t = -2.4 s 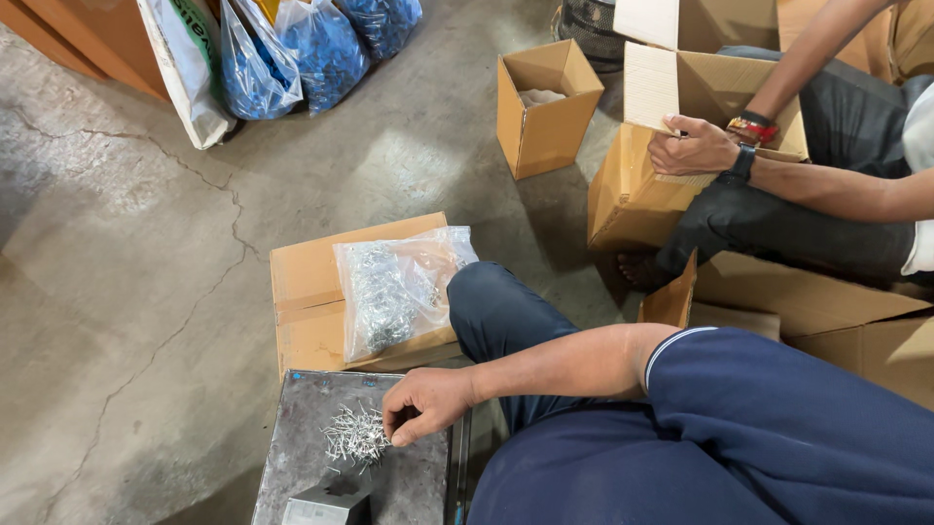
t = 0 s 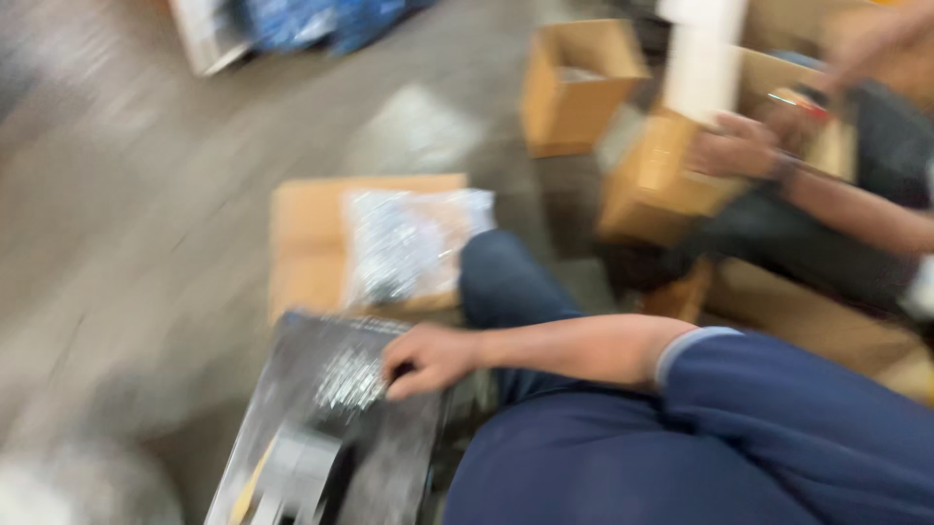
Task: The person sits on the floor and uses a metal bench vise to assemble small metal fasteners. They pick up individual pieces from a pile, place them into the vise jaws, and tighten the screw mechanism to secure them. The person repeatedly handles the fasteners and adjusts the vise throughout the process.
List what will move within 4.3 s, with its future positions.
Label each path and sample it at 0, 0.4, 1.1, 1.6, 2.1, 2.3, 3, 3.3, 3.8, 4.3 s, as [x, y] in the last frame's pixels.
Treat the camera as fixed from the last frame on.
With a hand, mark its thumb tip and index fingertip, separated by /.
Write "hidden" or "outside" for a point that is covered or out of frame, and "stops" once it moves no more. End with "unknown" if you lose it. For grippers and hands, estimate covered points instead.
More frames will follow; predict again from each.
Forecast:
left hand: [225, 487]/[227, 490] outside outside outside outside outside outside outside outside outside
right hand: [396, 394]/[392, 381] [404, 367]/[394, 364] [401, 375]/[391, 373] [386, 403]/[370, 399] [408, 380]/[399, 377] [403, 384]/[389, 379] [394, 384]/[388, 380] [396, 403]/[383, 390] [393, 382]/[391, 375] [394, 373]/[398, 364]

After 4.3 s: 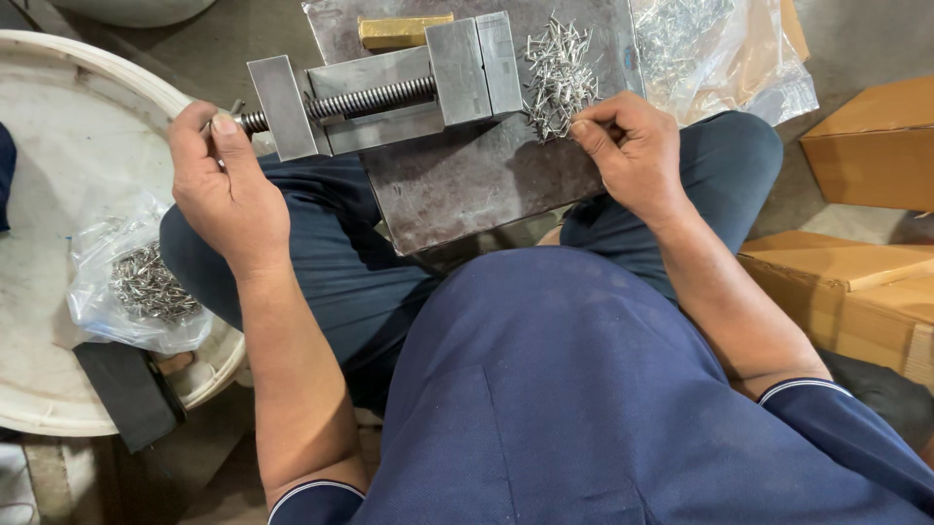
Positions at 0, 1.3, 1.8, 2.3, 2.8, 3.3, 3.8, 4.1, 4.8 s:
small silver metal pin: [569, 124] [509, 151] [485, 55] hidden hidden hidden [486, 58] stops
small silver metal pin: hidden hidden hidden hidden hidden [538, 137] [522, 149] [518, 48] hidden
left hand: [223, 120]/[218, 111] [489, 155]/[500, 174] [492, 161]/[502, 160] [481, 167]/[490, 158] [494, 173]/[497, 162] [530, 169]/[524, 151] [517, 161]/[517, 162] [501, 148]/[510, 154] [494, 152]/[501, 157]
right hand: [576, 122]/[584, 120] [514, 152]/[515, 141] [504, 62]/[497, 51] [596, 141]/[595, 127] [536, 149]/[549, 118] [554, 140]/[554, 127] [534, 152]/[532, 140] [534, 52]/[532, 44] [555, 91]/[546, 73]

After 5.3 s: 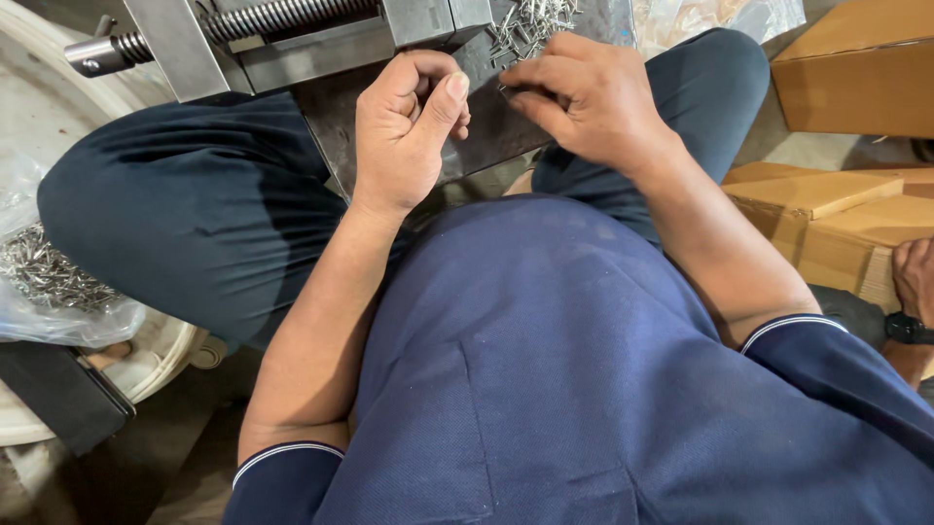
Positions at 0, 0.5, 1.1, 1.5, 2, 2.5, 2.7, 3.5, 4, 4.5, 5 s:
small silver metal pin: hidden hidden [493, 81] outside outside outside hidden hidden hidden hidden hidden
small silver metal pin: hidden hidden hidden hidden hidden hidden hidden hidden hidden [461, 70] outside
left hand: [460, 80]/[463, 82] [469, 83]/[470, 81] [490, 97]/[490, 85] [476, 84]/[480, 57] [471, 81]/[477, 59] [466, 79]/[473, 60] [467, 77]/[473, 56] [447, 95]/[450, 68] [446, 97]/[445, 105] [453, 58]/[466, 85] [449, 78]/[463, 54]
right hand: [516, 102]/[511, 78] [505, 98]/[498, 80] [505, 85]/[508, 69] outside outside outside outside [504, 85]/[514, 83] [483, 110]/[483, 94] [474, 81]/[476, 60] outside

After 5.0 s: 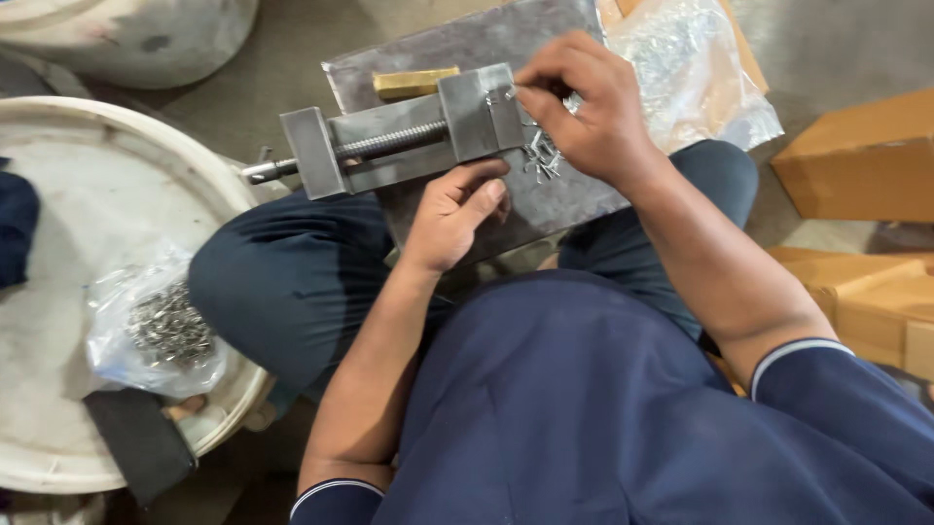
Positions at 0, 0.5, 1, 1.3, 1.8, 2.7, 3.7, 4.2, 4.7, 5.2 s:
small silver metal pin: [511, 92] [490, 84] hidden hidden hidden hidden hidden hidden hidden hidden
small silver metal pin: hidden hidden hidden [541, 173] [534, 167] [521, 155] [485, 93] hidden hidden hidden
left hand: [499, 186]/[510, 169] [499, 187]/[513, 175] [493, 192]/[506, 181] [489, 188]/[498, 179] [517, 180]/[511, 156] [511, 190]/[513, 191] [509, 192]/[510, 172] [498, 183]/[501, 179] [489, 187]/[490, 175] [482, 188]/[482, 172]
right hand: [529, 97]/[533, 84] [501, 85]/[502, 75] [562, 170]/[562, 160] [552, 180]/[553, 171] [535, 176]/[535, 171] [534, 170]/[538, 161] [503, 92]/[506, 85] [542, 126]/[539, 107] [515, 230]/[517, 171] [497, 190]/[512, 115]

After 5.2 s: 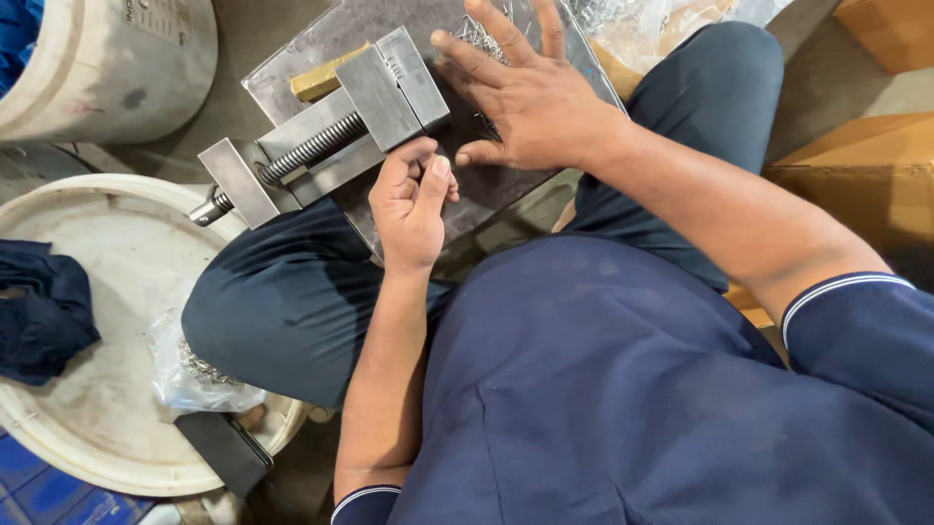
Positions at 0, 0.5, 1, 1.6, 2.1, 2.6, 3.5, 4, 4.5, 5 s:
small silver metal pin: hidden hidden hidden [455, 161] [450, 161] [437, 68] [398, 38] hidden hidden hidden
left hand: [441, 162]/[438, 144] [445, 165]/[442, 147] [444, 165]/[439, 147] [458, 170]/[463, 163] [446, 171]/[461, 174] [457, 156]/[457, 132] [462, 154]/[460, 129] [447, 162]/[444, 137] [446, 155]/[444, 129] [460, 161]/[462, 154]
right hand: [461, 158]/[457, 68] [515, 224]/[507, 179] [524, 212]/[504, 206] [464, 161]/[463, 161] [462, 170]/[460, 153] [449, 69]/[449, 57] [432, 43]/[417, 33] [505, 159]/[500, 146] [480, 145]/[479, 133] [477, 144]/[477, 154]

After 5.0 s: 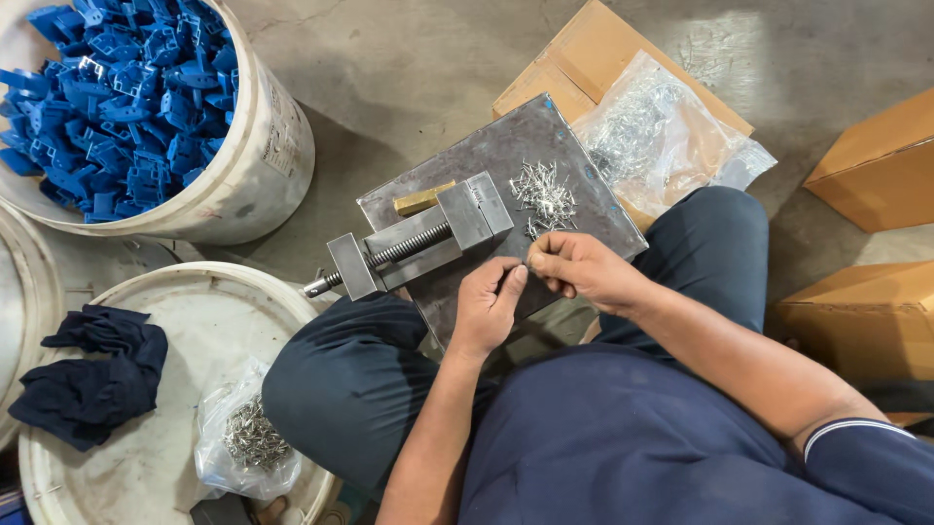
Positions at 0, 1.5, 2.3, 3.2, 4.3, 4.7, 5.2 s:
small silver metal pin: [525, 262] [489, 194] [486, 186] hidden hidden hidden hidden
right hand: [536, 260]/[535, 269] [497, 192]/[502, 187] [493, 183]/[497, 178] [563, 231]/[560, 224] [544, 266]/[537, 256] [551, 261]/[548, 254] [540, 250]/[540, 242]

